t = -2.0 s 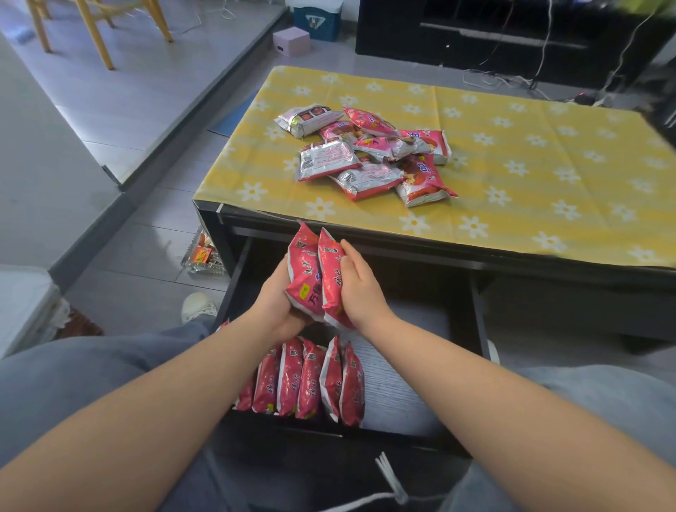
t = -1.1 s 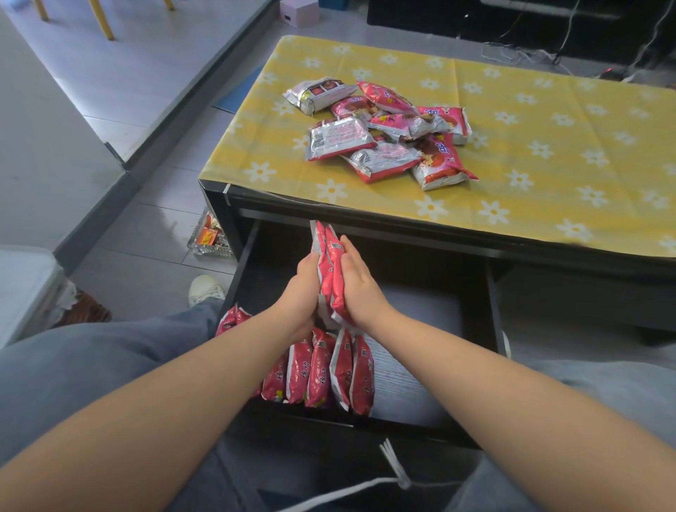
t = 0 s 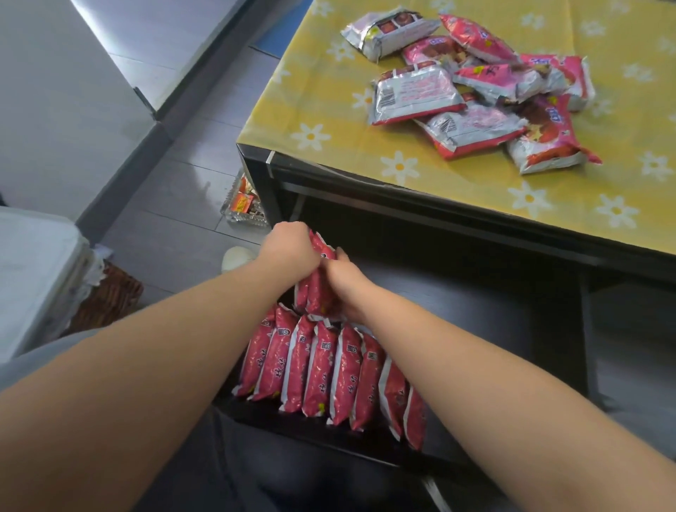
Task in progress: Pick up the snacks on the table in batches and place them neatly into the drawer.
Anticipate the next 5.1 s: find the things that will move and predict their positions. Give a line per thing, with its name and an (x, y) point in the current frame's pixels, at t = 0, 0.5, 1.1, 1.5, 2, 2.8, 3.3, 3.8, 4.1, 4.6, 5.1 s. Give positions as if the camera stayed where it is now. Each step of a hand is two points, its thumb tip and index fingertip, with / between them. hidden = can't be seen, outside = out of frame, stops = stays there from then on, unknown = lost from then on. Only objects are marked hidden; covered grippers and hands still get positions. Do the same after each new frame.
pair of pink snack packets: (316, 279) (298, 287) (302, 274) (305, 264) stops
pink and silver snack packet: (472, 129) (472, 129) (472, 129) (472, 129) (499, 124) (468, 174) (470, 179) (464, 160) (422, 206) (368, 260) (359, 273)
pink and silver snack packet: (548, 136) (548, 136) (548, 136) (548, 136) (547, 128) (547, 178) (548, 204) (551, 178) (493, 225) (394, 249) (376, 274)
left hand: (313, 247)/(308, 247) (305, 252)/(296, 239) (342, 252)/(329, 217) (426, 218)/(427, 183) (480, 154)/(497, 102) (459, 228)/(486, 168) (436, 195)/(464, 169) (429, 149)/(440, 123) (388, 204)/(399, 185) (393, 277)/(365, 225) (369, 280)/(357, 256)
right hand: (313, 249)/(338, 246) (287, 259)/(321, 251) (352, 260)/(368, 221) (472, 216)/(471, 172) (530, 159)/(562, 110) (529, 201)/(558, 143) (553, 243)/(561, 180) (571, 161)/(567, 180) (514, 183)/(507, 208) (410, 248)/(402, 232) (368, 296)/(380, 253)

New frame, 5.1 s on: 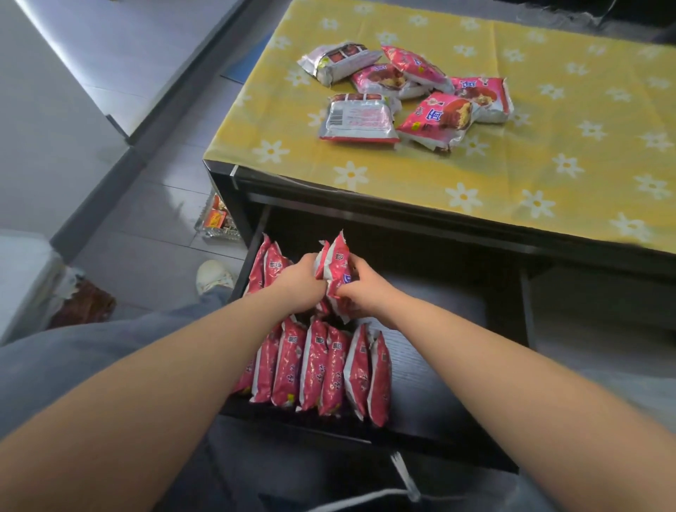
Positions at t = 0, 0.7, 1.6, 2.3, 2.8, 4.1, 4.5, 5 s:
pink and silver snack packet: (321, 272) (294, 264) hidden (295, 274) stops
pink and silver snack packet: (338, 273) (309, 275) (313, 291) stops
pink and silver snack packet: (359, 119) (359, 119) (359, 119) (369, 119) (371, 131) (328, 258) (337, 281) (339, 284)
pink and silver snack packet: (436, 120) (436, 120) (436, 120) (440, 117) (439, 136) (357, 262) (357, 280) (352, 288)
left hand: (329, 277)/(319, 258) (296, 284)/(288, 242) (332, 254)/(329, 213) (367, 150)/(369, 108) (374, 142)/(382, 122) (334, 238)/(333, 257) (333, 265)/(330, 268) (331, 270)/(335, 252)
right hand: (329, 292)/(340, 254) (291, 309)/(324, 253) (377, 241)/(370, 205) (410, 151)/(436, 106) (432, 159)/(434, 125) (373, 285)/(360, 264) (359, 291)/(365, 264) (336, 307)/(350, 261)

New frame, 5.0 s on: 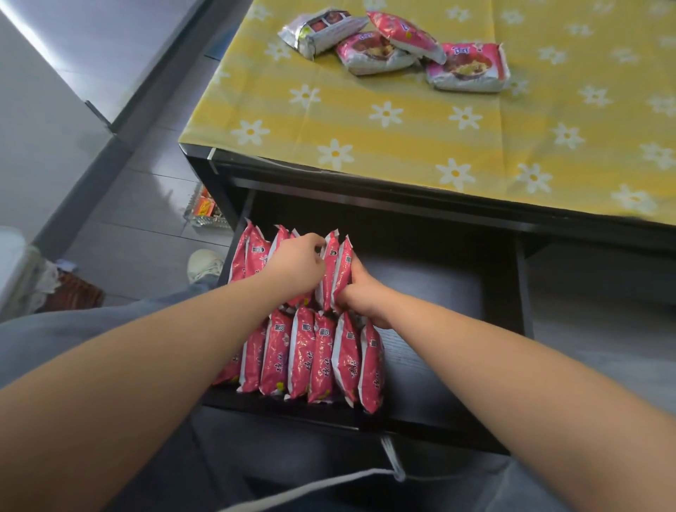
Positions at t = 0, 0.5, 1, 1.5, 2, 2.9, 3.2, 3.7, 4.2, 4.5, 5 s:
pink and silver snack packet: (407, 37) (407, 37) (407, 37) (407, 37) (407, 37) (419, 79) (404, 129) (366, 162) (370, 137) (361, 182) (367, 244)
pink and silver snack packet: (468, 68) (468, 68) (468, 68) (468, 68) (473, 60) (462, 81) (445, 91) (384, 133) (394, 143) (387, 176) (391, 244)
left hand: (319, 255)/(324, 236) (323, 272)/(320, 240) (334, 251)/(329, 210) (375, 144)/(380, 116) (408, 86)/(417, 49) (413, 101)/(421, 81) (390, 156)/(405, 138) (343, 137)/(343, 135) (380, 102)/(384, 130) (405, 166)/(363, 161) (412, 254)/(377, 237)
right hand: (325, 293)/(340, 245) (318, 296)/(340, 251) (384, 270)/(358, 218) (407, 132)/(411, 118) (433, 90)/(454, 52) (471, 102)/(474, 95) (471, 116)/(471, 109) (417, 148)/(407, 101) (403, 172)/(404, 90) (392, 223)/(403, 118) (389, 257)/(397, 235)

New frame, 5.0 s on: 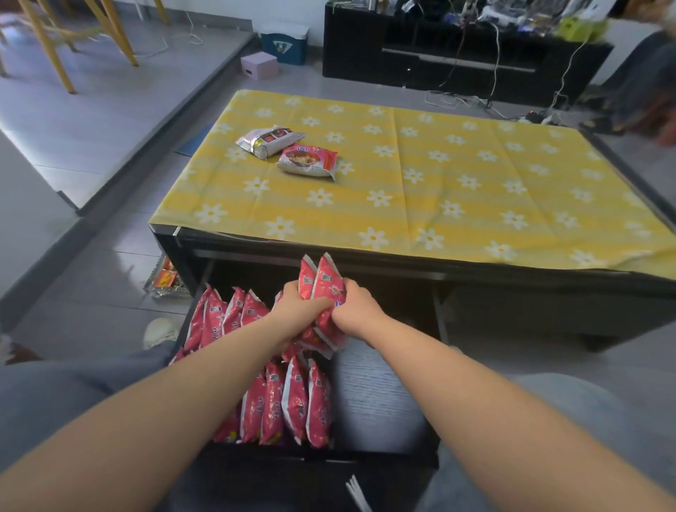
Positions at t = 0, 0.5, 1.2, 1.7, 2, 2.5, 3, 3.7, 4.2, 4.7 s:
pink and silver snack packet: (307, 296) (317, 324) (307, 328) (306, 326) (308, 333) stops
pink and silver snack packet: (328, 296) (332, 327) (322, 322) (320, 318) (327, 328) stops
pink and silver snack packet: (268, 140) (268, 140) (268, 140) (268, 140) (268, 140) (268, 140) (268, 140) (274, 140) (286, 173) (270, 190)
pink and silver snack packet: (308, 160) (308, 160) (308, 160) (308, 160) (308, 160) (308, 160) (304, 160) (324, 185) (329, 204) (350, 233)
left hand: (339, 299)/(317, 290) (316, 303)/(314, 318) (296, 313)/(291, 289) (286, 312)/(282, 277) (282, 294)/(277, 257) (279, 219)/(270, 187) (273, 186)/(267, 163) (282, 160)/(272, 128) (282, 188)/(273, 164) (254, 191)/(263, 186)
right hand: (325, 304)/(331, 287) (319, 298)/(329, 294) (294, 329)/(332, 304) (296, 317)/(323, 293) (298, 300)/(314, 270) (298, 232)/(300, 204) (304, 177)/(312, 151) (345, 195)/(323, 176) (321, 222)/(326, 193) (346, 265)/(332, 223)

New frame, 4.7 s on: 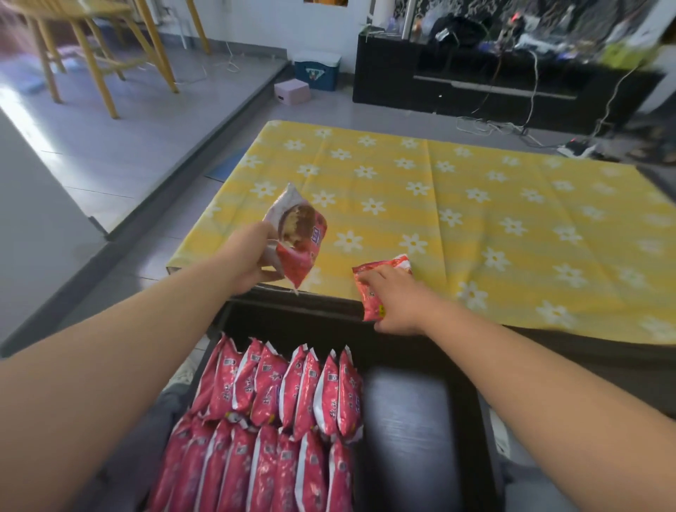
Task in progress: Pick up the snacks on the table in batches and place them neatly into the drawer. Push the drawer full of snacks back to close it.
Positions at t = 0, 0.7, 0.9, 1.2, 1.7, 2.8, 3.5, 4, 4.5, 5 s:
pink and silver snack packet: (295, 235) (296, 344) (299, 355) (301, 362) (327, 407) (367, 489) (358, 494) (358, 505) stops
pink and silver snack packet: (380, 285) (379, 386) (369, 381) (364, 394) hidden (367, 385) stops
black wooden drawer: (333, 433) (333, 433) (333, 433) (333, 433) (333, 433) (333, 433) (333, 433) (333, 433) (334, 426) (341, 365)
left hand: (277, 241)/(287, 232) (296, 337)/(292, 340) (296, 348)/(291, 348) (286, 356)/(293, 355) (310, 383)/(319, 385) (296, 410)/(297, 390) (310, 437)/(288, 372) outside/(319, 421) outside/(321, 454) (298, 443)/(306, 390)
right hand: (375, 325)/(361, 273) (382, 384)/(381, 343) (371, 414)/(380, 354) (346, 460)/(363, 372) (337, 422)/(325, 366) (358, 421)/(376, 446) (317, 417)/(370, 390) (316, 471)/(357, 397) outside/(320, 448) (360, 456)/(369, 382)

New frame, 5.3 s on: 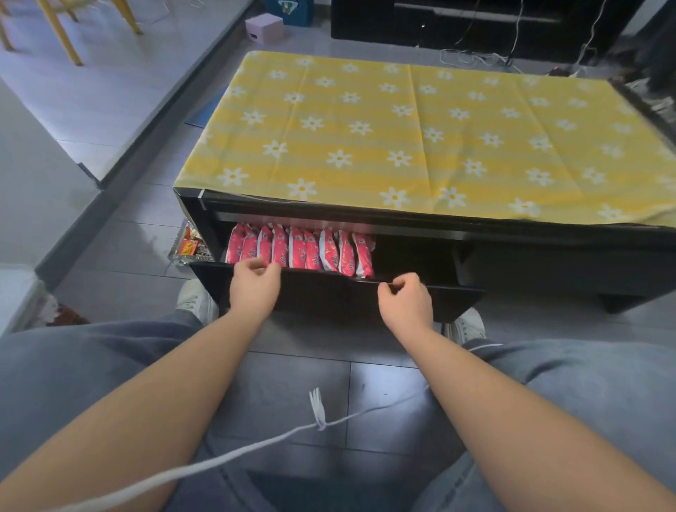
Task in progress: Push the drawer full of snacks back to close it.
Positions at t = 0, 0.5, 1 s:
black wooden drawer: (340, 251) (344, 242) (338, 228)
left hand: (273, 261)/(260, 259) (246, 232)/(251, 254) (247, 207)/(255, 230)
right hand: (384, 281)/(395, 282) (451, 251)/(435, 270) (450, 226)/(436, 246)

